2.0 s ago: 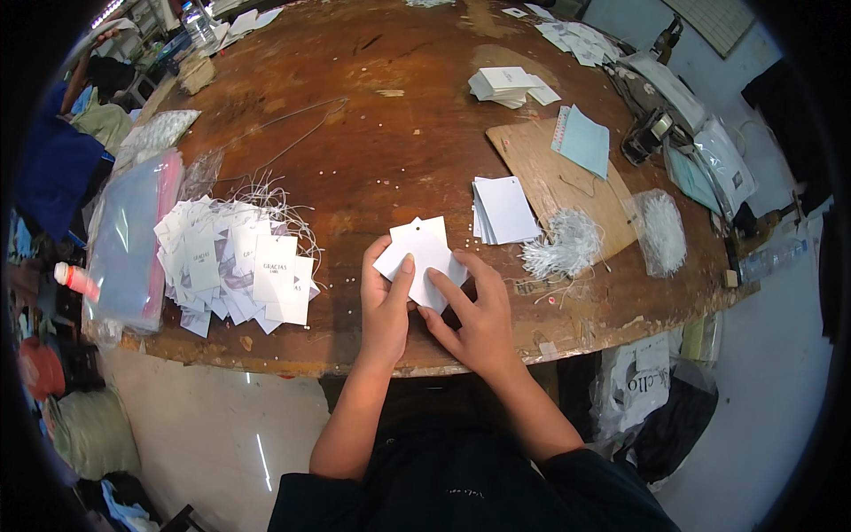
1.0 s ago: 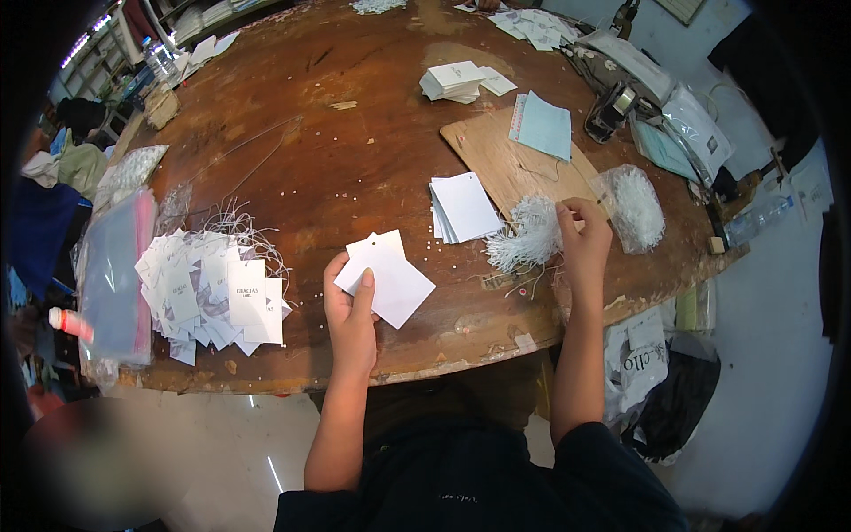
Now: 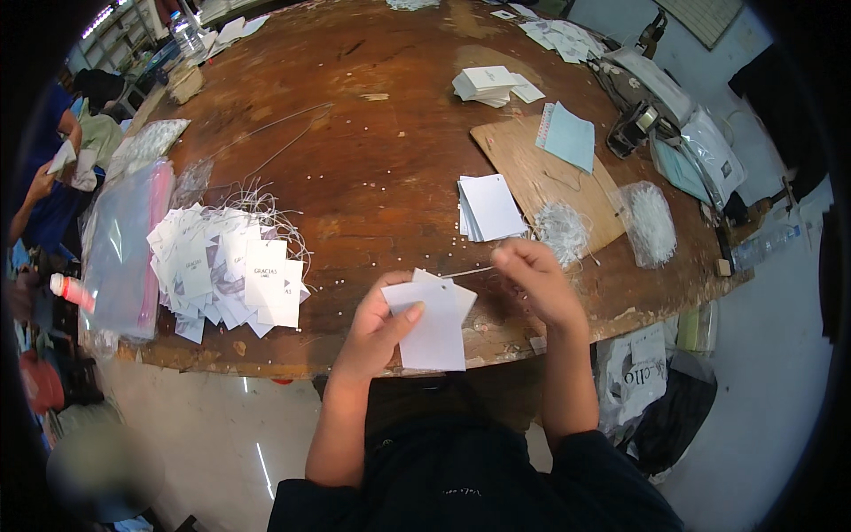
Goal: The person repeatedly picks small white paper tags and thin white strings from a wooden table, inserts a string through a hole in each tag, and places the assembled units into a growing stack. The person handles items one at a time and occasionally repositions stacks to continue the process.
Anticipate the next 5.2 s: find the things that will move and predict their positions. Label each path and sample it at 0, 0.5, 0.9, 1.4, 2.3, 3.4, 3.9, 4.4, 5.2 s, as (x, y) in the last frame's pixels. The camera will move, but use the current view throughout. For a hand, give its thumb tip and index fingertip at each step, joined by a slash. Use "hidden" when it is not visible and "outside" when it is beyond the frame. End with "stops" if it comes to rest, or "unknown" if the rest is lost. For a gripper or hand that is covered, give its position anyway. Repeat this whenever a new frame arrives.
pair of white paper tags: (431, 321) (425, 296) (424, 296) (422, 274) (271, 277) stops
thin white string: (467, 273) (451, 264) (443, 264) (445, 262) hidden hidden hidden hidden hidden
stack of tags with black circle logo: (488, 78) (488, 78) (488, 78) (488, 78) (488, 78) (480, 71) (422, 171) (391, 210) (396, 210)
left hand: (418, 307)/(421, 280) (415, 285)/(405, 264) (418, 292)/(407, 268) (426, 304)/(439, 286) (387, 292)/(369, 264) (420, 296)/(406, 268) (386, 205)/(394, 191) (396, 228)/(370, 210) (412, 222)/(373, 198)
right hand: (492, 252)/(499, 272) (455, 267)/(458, 257) (446, 269)/(452, 270) (444, 272)/(443, 277) (505, 153)/(514, 135) (492, 96)/(491, 62) (433, 179)/(399, 156) (394, 196)/(399, 180) (474, 225)/(503, 204)

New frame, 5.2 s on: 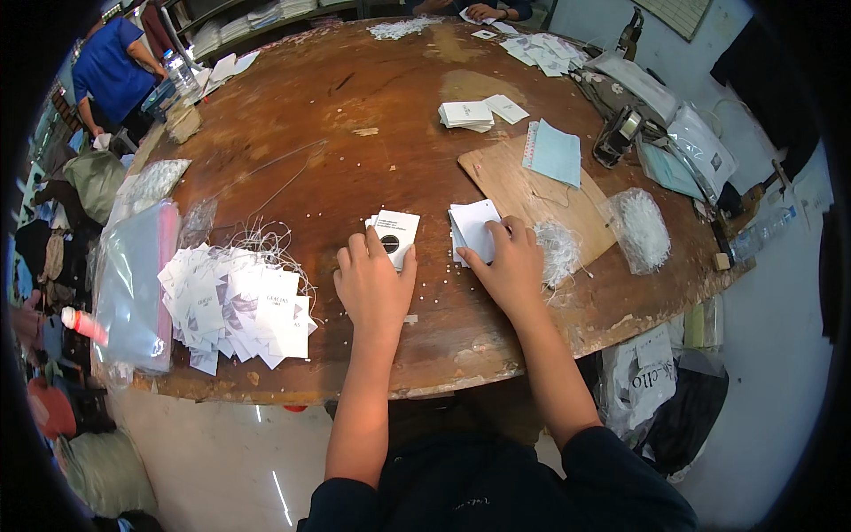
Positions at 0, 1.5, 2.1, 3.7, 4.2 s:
tag with black circle logo: (394, 235) (372, 263) (401, 279) (386, 294) (395, 297)
white paper tag: (476, 226) (471, 219) (409, 290) (393, 316) (396, 318)
left hand: (408, 252)/(370, 232) (370, 278)/(367, 250) (385, 292)/(400, 269) (375, 305)/(378, 289) (381, 309)/(387, 295)
right hand: (468, 251)/(494, 228) (466, 253)/(480, 224) (413, 332)/(412, 291) (491, 293)/(497, 269) (582, 233)/(583, 231)

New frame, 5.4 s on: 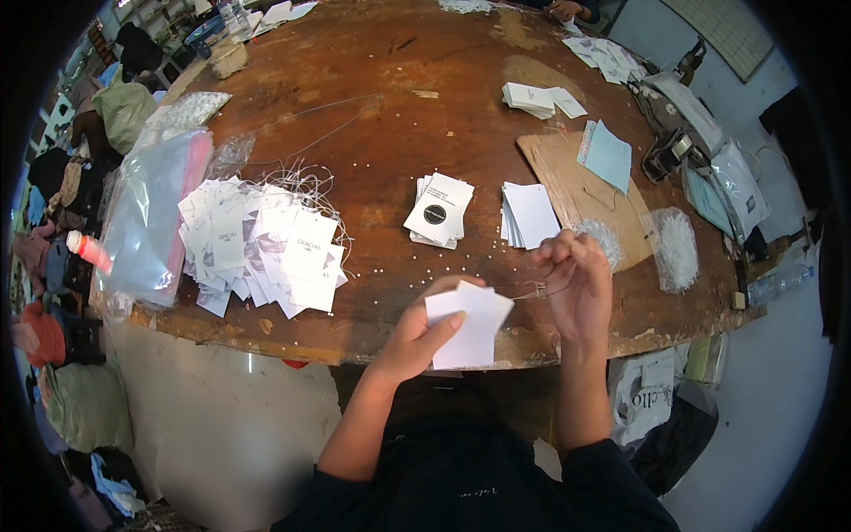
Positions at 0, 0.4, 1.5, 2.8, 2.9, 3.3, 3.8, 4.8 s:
tag with black circle logo: (481, 313) (446, 289) (426, 289) hidden hidden hidden hidden hidden
white paper tag: (461, 329) (446, 304) (414, 297) (310, 248) stops
thin white string: (532, 291) (463, 271) (463, 274) hidden hidden hidden hidden hidden
tag with black circle logo: (440, 206) (440, 206) (440, 206) (441, 204) (440, 201) (396, 218) (438, 245) (442, 236)
white paper tag: hidden hidden (534, 215) (528, 208) (528, 207) (527, 198) (448, 250) (444, 261)
left hand: (460, 315)/(472, 290) (441, 295)/(445, 284) (439, 321)/(454, 310) (445, 234)/(413, 209) (441, 229)/(409, 200) (390, 223)/(387, 200) (411, 251)/(414, 221) (431, 255)/(420, 226)
right hand: (575, 241)/(574, 271) (475, 278)/(474, 274) (456, 269)/(458, 285) (519, 226)/(539, 216) (519, 225)/(538, 216) (520, 214)/(536, 202) (443, 289)/(454, 244) (439, 293)/(449, 248)

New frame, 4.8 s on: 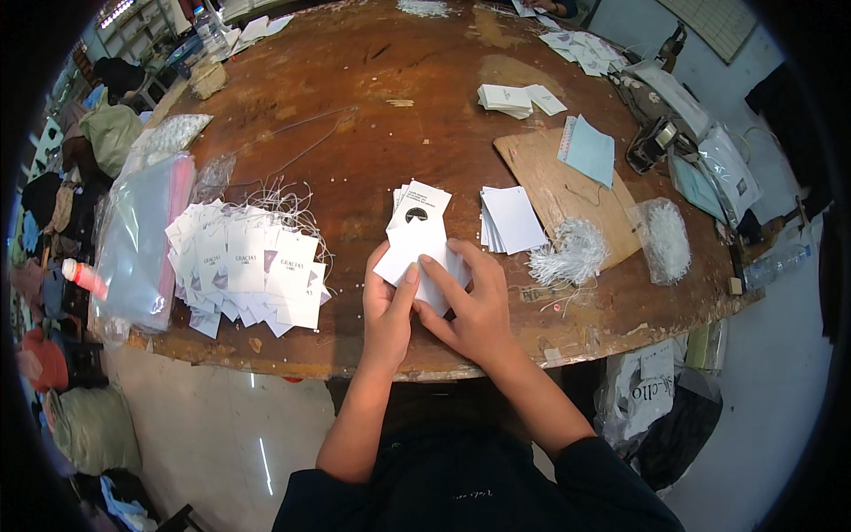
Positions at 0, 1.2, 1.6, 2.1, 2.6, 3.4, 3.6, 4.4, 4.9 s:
tag with black circle logo: (418, 247) (414, 252) (416, 251) (484, 317) (491, 338) (438, 283) (430, 285) (337, 260) hidden
white paper tag: (422, 273) (423, 275) (423, 281) (464, 340) (468, 359) (428, 299) (424, 296) (315, 277) (288, 265)
thin white string: hidden (600, 248) (623, 227) (475, 270) (493, 279) (450, 269) (446, 265) (420, 226) hidden
left hand: (410, 266)/(399, 238) (406, 273)/(386, 243) (408, 276)/(395, 246) (456, 330)/(466, 291) (463, 349)/(478, 315) (426, 299)/(417, 269) (428, 304)/(419, 272) (303, 276)/(278, 237) (317, 261)/(296, 234)
right hand: (421, 304)/(427, 259) (607, 242)/(609, 245) (636, 224)/(624, 227) (498, 263)/(481, 267) (523, 240)/(503, 244) (450, 272)/(453, 273) (448, 269)/(450, 268) (483, 205)/(477, 225) (496, 233)/(523, 208)

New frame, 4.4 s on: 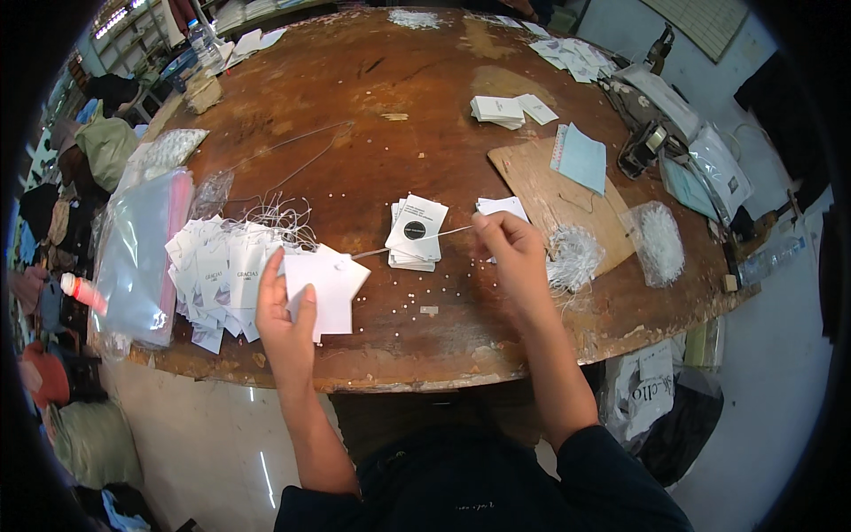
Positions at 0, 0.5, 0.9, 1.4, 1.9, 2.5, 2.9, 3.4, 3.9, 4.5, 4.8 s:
white paper tag: (319, 293) (272, 282) stops
white printed plastic bag: (638, 386) (638, 386) (638, 386) (660, 388) (638, 384) (642, 390) stops
left hand: (305, 291)/(279, 253) (318, 276)/(297, 249) (512, 338)/(519, 310) (625, 378)/(639, 362) (648, 363)/(661, 349) (649, 368)/(661, 352) (649, 369)/(661, 353) (651, 380)/(660, 369) stops
right hand: (480, 217)/(474, 237) (492, 243)/(518, 218) (510, 332)/(523, 307) (613, 408)/(619, 403) (634, 395)/(648, 387) (624, 414)/(646, 404) (616, 427)/(632, 418) (611, 432)/(620, 430) (610, 433)/(626, 427) (607, 431)/(617, 430) (615, 417)/(626, 416)

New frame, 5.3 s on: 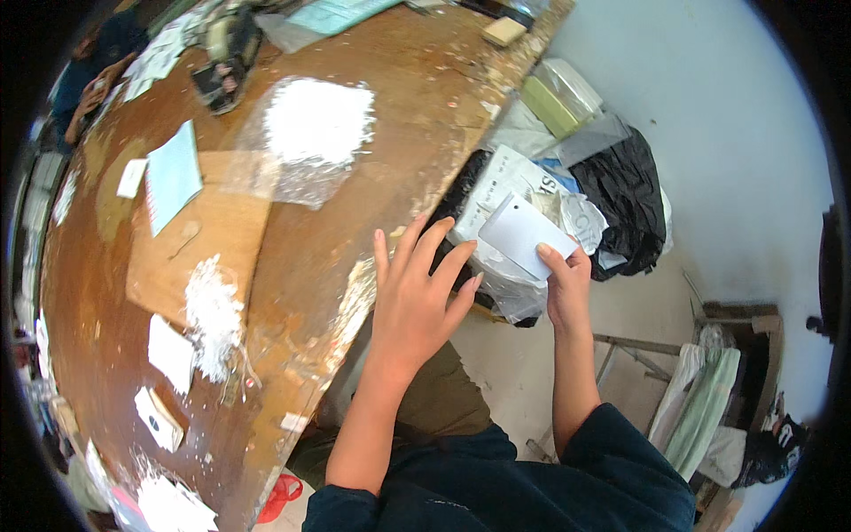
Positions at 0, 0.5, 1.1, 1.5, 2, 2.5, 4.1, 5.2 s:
thick stack of blank white tags: (527, 237) (138, 443) (106, 314) (131, 366) (140, 380) (124, 368) (96, 313) (63, 230)
left hand: (472, 279)/(467, 244) (211, 421)/(176, 404) (224, 428)/(205, 419) (195, 398)/(180, 381) (174, 347)/(174, 334) (155, 338)/(161, 331) (226, 402)/(205, 390) (231, 397)/(214, 393)
right hand: (538, 248)/(539, 236) (197, 366)/(197, 338) (117, 278)/(129, 253) (148, 309)/(161, 278) (182, 327)/(196, 297) (164, 328)/(178, 300) (138, 298)/(131, 246) (167, 342)/(132, 303)

